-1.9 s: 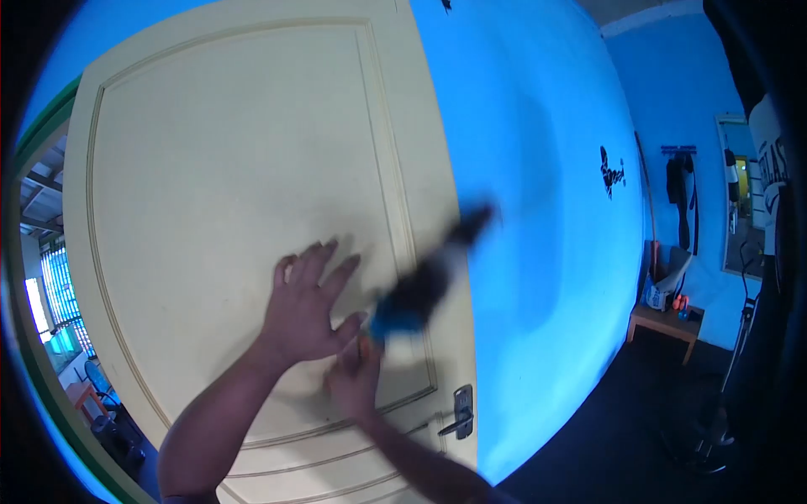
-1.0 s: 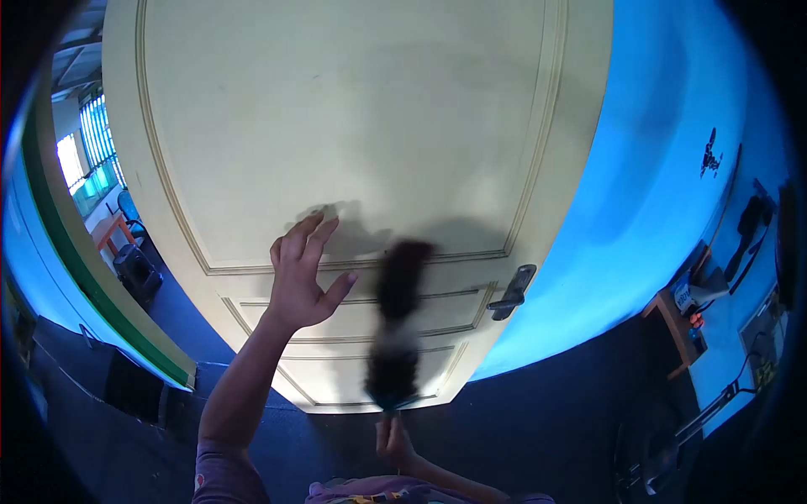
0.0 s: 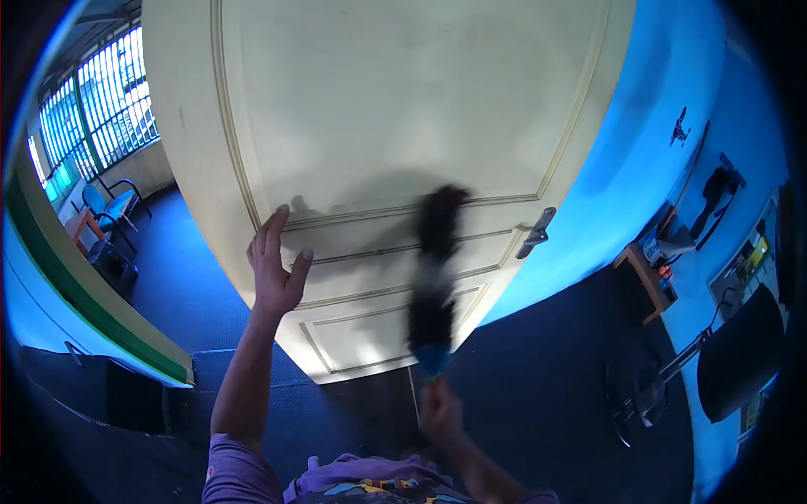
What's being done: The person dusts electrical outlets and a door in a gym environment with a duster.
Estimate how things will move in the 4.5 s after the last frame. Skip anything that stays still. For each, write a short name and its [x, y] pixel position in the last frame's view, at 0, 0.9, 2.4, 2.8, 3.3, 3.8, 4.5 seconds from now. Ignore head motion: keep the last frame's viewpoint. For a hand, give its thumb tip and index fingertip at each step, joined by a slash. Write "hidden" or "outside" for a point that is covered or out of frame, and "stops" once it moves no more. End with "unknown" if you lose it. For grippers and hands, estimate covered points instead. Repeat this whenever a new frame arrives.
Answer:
feather duster with blue base: [431, 309] [431, 327] [387, 325] [461, 336] [333, 400] [521, 320] [485, 333]
left hand: [310, 254]/[284, 212] [345, 267]/[323, 223] [265, 307]/[240, 277] [294, 317]/[270, 286] [320, 317]/[299, 283] [356, 325]/[340, 291] [361, 335]/[347, 314]
right hand: [431, 388]/[434, 383] [465, 393]/[477, 377] [442, 384]/[446, 369] [443, 396]/[450, 386] [392, 428]/[394, 410] [494, 374]/[506, 362] [475, 392]/[477, 390]

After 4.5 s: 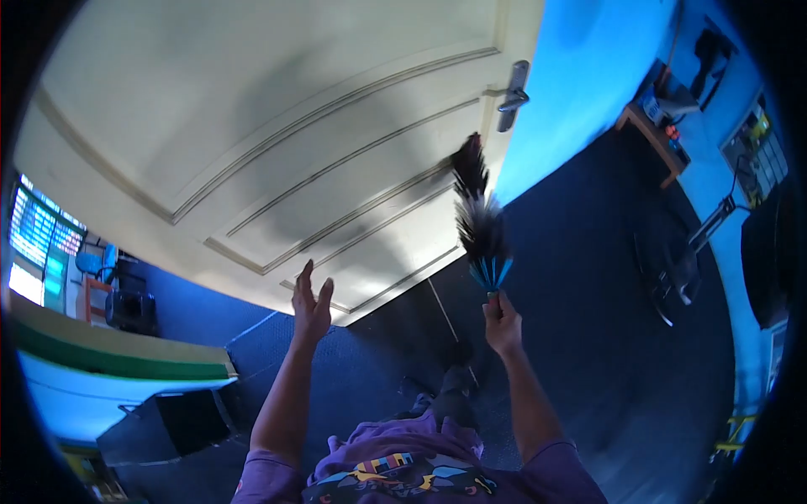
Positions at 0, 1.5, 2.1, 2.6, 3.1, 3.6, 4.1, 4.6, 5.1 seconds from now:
feather duster with blue base: [482, 234] [373, 308] [266, 243] [358, 291] [465, 240] [453, 257] [450, 277] [431, 296] [412, 309]
left hand: [329, 282]/[309, 261] [290, 307]/[260, 305] [262, 332]/[240, 326] [300, 321]/[279, 314] [325, 310]/[305, 299] [389, 295]/[373, 274] [420, 282]/[412, 266] [415, 300]/[405, 285] [409, 294]/[399, 279]
right hand: [487, 311]/[489, 308] [434, 306]/[424, 293] [348, 276]/[334, 258] [410, 300]/[400, 285] [514, 286]/[511, 269] [443, 299]/[445, 298] [436, 299]/[436, 301] [432, 322]/[433, 324] [415, 336]/[416, 334]

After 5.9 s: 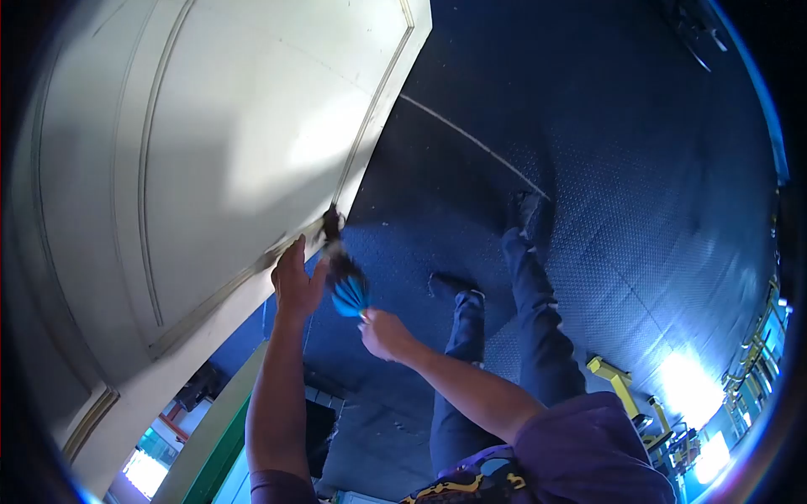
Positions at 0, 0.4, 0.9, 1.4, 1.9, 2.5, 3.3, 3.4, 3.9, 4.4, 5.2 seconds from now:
feather duster with blue base: [343, 271] [344, 290] [346, 302] [365, 265] [348, 198] [409, 212] [394, 236] [387, 261] [400, 280] [400, 255] [404, 246]
left hand: [324, 261]/[299, 237] [322, 285]/[298, 258] [286, 301]/[278, 266] [307, 285]/[281, 261] [320, 288]/[288, 296] [321, 277]/[296, 279] [354, 279]/[326, 278] [359, 280]/[332, 277] [355, 281]/[330, 274] [349, 290]/[325, 282] [351, 294]/[327, 285]
right hand: [370, 309]/[374, 304] [375, 324]/[379, 319] [386, 346]/[391, 343] [426, 301]/[423, 287] [427, 196]/[412, 183] [463, 213]/[450, 201] [433, 271]/[427, 251] [430, 286]/[422, 269] [448, 287]/[435, 273] [449, 279]/[439, 264] [441, 281]/[445, 266]

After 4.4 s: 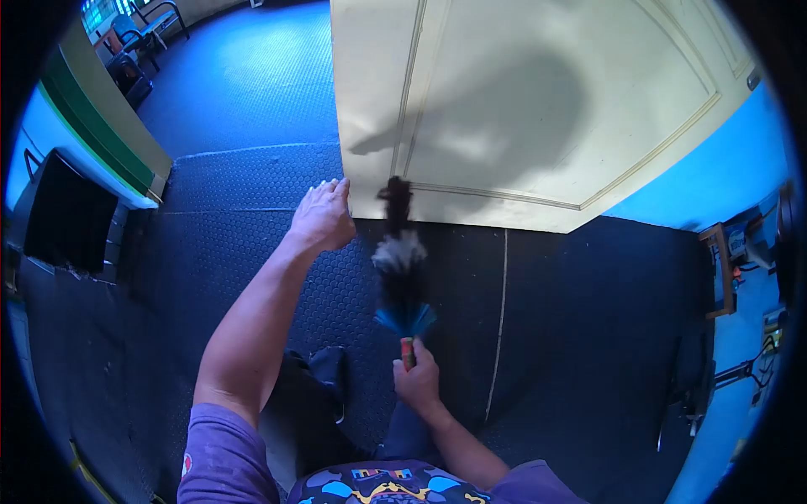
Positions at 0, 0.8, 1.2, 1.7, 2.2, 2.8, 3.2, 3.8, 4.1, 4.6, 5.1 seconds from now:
feather duster with blue base: [402, 277] [415, 277] [330, 266] [367, 274] [411, 263] [351, 296] [407, 230] [347, 209] [395, 283] [563, 248] [547, 222]
left hand: [342, 214]/[342, 179] [340, 216]/[341, 180] [324, 207]/[320, 168] [301, 215]/[298, 178] [324, 211]/[323, 174] [321, 205]/[317, 165] [303, 192]/[289, 149] [286, 184]/[272, 147] [322, 185]/[316, 145] [398, 213]/[405, 185] [397, 211]/[400, 182]
right hand: [397, 356]/[412, 332] [384, 348]/[409, 342] [307, 336]/[327, 328] [363, 349]/[383, 339] [387, 341]/[405, 329] [387, 364]/[394, 347] [474, 274]/[471, 255] [363, 302]/[376, 287] [407, 351]/[421, 339] [550, 293]/[551, 291] [588, 237]/[590, 235]

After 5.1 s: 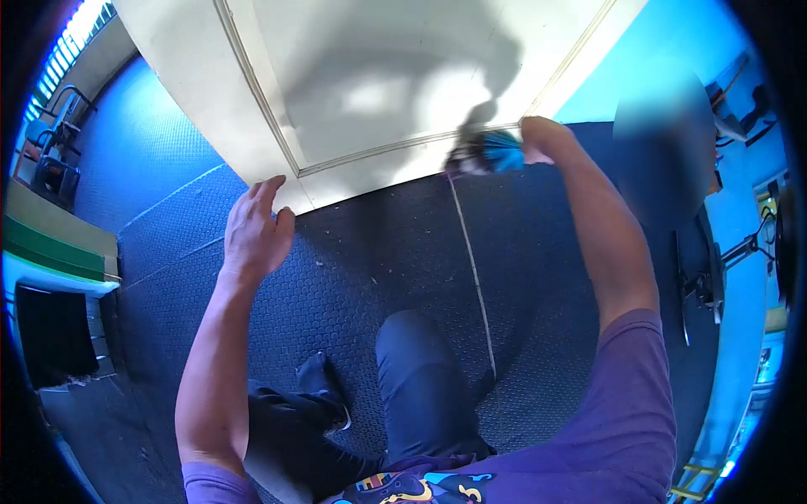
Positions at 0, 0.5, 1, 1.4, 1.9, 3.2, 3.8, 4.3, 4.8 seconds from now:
feather duster with blue base: [477, 152] [508, 164] [543, 174] [537, 195] [624, 300] [714, 36] [612, 129] [699, 37] hidden
left hand: [281, 211]/[277, 177] [317, 212]/[318, 180] [311, 212]/[313, 176] [323, 212]/[326, 178] [518, 325]/[495, 248] [720, 39]/[700, 11] [655, 107]/[630, 87] unknown
right hand: [531, 155]/[534, 151] [554, 180]/[558, 178] [562, 201]/[568, 207] [554, 225]/[559, 228] [599, 407]/[599, 410] [753, 103]/[741, 102] [636, 156]/[632, 169] [749, 98]/[743, 106] unknown

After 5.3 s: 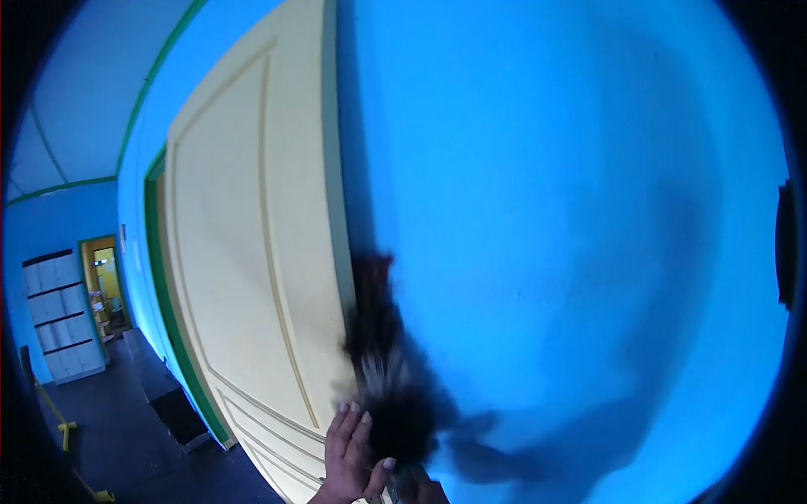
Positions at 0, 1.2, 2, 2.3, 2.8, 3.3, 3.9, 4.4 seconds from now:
feather duster with blue base: [393, 397] outside [414, 321] outside outside [394, 495] [145, 381] [60, 173]
cream paneled door: [240, 321] [240, 321] [240, 321] [240, 321] [240, 321] [238, 371] [120, 374] [93, 336]
left hand: [391, 458]/[365, 414] [350, 251]/[351, 196] [358, 425]/[332, 355] outside/[429, 502] [380, 459]/[366, 427] [289, 418]/[248, 393] [147, 470]/[114, 446] [88, 411]/[50, 383]
right hand: [392, 470]/[398, 456] [353, 59]/[360, 55] [423, 437]/[431, 418] outside outside outside [201, 448]/[200, 439] [62, 241]/[69, 218]

